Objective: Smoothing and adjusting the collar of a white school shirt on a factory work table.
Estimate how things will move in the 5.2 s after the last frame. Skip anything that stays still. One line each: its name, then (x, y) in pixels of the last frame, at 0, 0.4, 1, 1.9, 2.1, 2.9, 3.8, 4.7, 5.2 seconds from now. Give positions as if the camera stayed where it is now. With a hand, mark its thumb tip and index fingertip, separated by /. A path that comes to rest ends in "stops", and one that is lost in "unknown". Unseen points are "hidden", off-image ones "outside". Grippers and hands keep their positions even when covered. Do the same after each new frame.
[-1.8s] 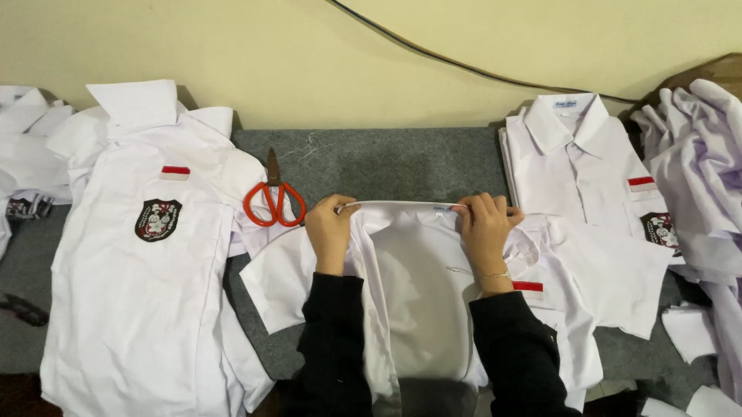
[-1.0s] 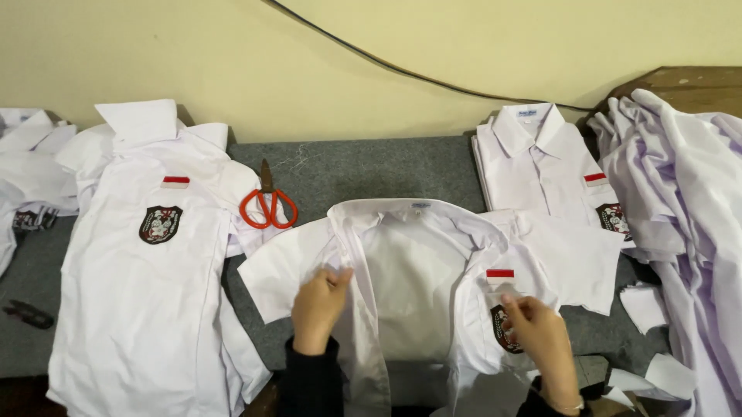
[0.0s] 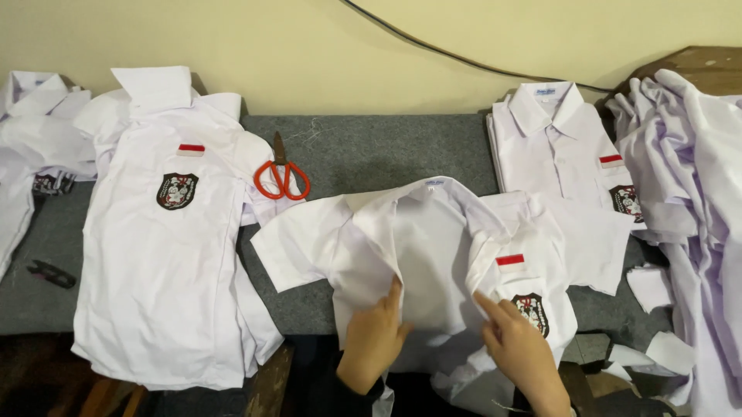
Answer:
white short-sleeved school shirt: (431, 284) (430, 288) (436, 276) (436, 282) (430, 269) (424, 266) (426, 261) (429, 266) (415, 271)
left hand: (408, 322)/(395, 277) (359, 233)/(344, 227) (434, 187)/(425, 183) (279, 204)/(267, 210) (240, 267)/(219, 223) (295, 214)/(277, 195) (365, 314)/(345, 327) (337, 289)/(339, 287) (329, 270)/(337, 263)
right hand: (485, 324)/(478, 294) (501, 254)/(520, 245) (456, 191)/(467, 194) (570, 208)/(583, 213) (614, 205)/(618, 207) (547, 206)/(565, 182) (490, 334)/(491, 326) (456, 310)/(462, 299) (389, 214)/(376, 190)

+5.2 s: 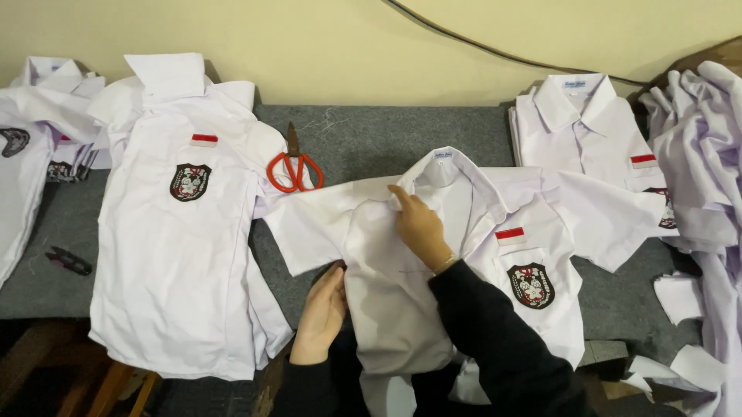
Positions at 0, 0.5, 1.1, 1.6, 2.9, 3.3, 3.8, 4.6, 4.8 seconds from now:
white short-sleeved school shirt: (429, 273) (441, 271) (440, 271) (430, 269) (427, 260) (429, 257) (426, 256) (433, 256) (435, 258)
left hand: (341, 270)/(349, 262) (334, 270)/(322, 259) (301, 254)/(265, 256) (395, 182)/(397, 178) (395, 176)/(397, 167) (408, 151)/(408, 149) (407, 148)/(404, 147) (386, 172)/(395, 155) (397, 179)/(392, 161)
right hand: (404, 213)/(391, 188) (455, 227)/(451, 198) (442, 196)/(445, 194) (419, 170)/(420, 169) (436, 156)/(431, 150) (413, 180)/(409, 157) (418, 186)/(413, 154) (455, 171)/(468, 155) (476, 190)/(483, 184)

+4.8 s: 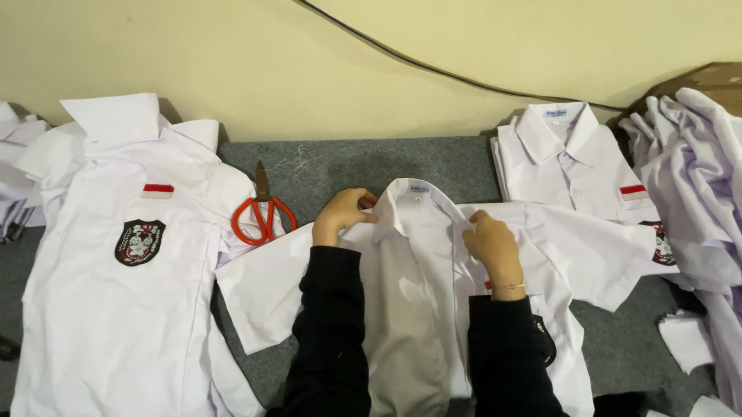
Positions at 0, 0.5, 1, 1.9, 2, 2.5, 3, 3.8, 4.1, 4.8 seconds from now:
left hand: (380, 221)/(374, 201) (398, 221)/(414, 194) (411, 224)/(406, 215) (436, 228)/(425, 220) (434, 229)/(425, 219) (425, 230)/(420, 219) (424, 231)/(422, 217) (422, 229)/(422, 222) (425, 231)/(427, 218) (446, 215)/(440, 210)
right hand: (466, 230)/(473, 222) (430, 206)/(443, 181) (419, 236)/(427, 199) (448, 216)/(461, 222) (460, 215)/(465, 217) (434, 233)/(429, 229) (438, 225)/(433, 223) (438, 229)/(431, 225) (436, 225)/(439, 224) (443, 222)/(446, 219)

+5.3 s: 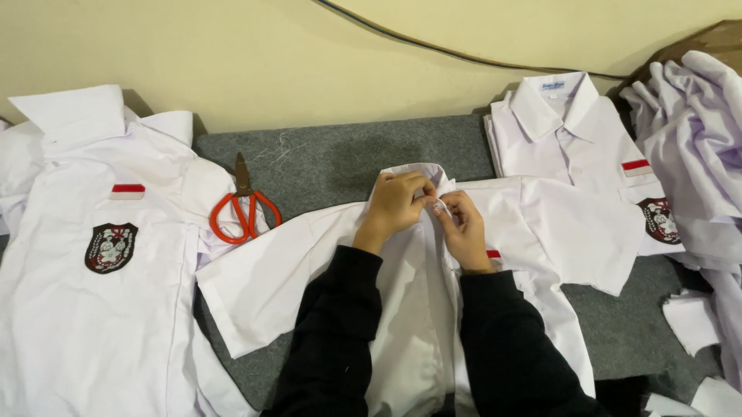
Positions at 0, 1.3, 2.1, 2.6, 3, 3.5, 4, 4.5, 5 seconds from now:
left hand: (436, 202)/(430, 198) (409, 229)/(406, 221) (411, 227)/(411, 205) (413, 226)/(414, 204) (411, 221)/(421, 195) (410, 221)/(412, 211) (414, 221)/(408, 217) (411, 219)/(409, 218) (416, 218)/(413, 222)
right hand: (433, 208)/(437, 206) (426, 214)/(427, 211) (418, 222)/(419, 217) (417, 229)/(421, 221) (413, 226)/(424, 221) (412, 226)/(423, 218) (416, 227)/(419, 217) (419, 222)/(421, 215) (422, 222)/(424, 215)

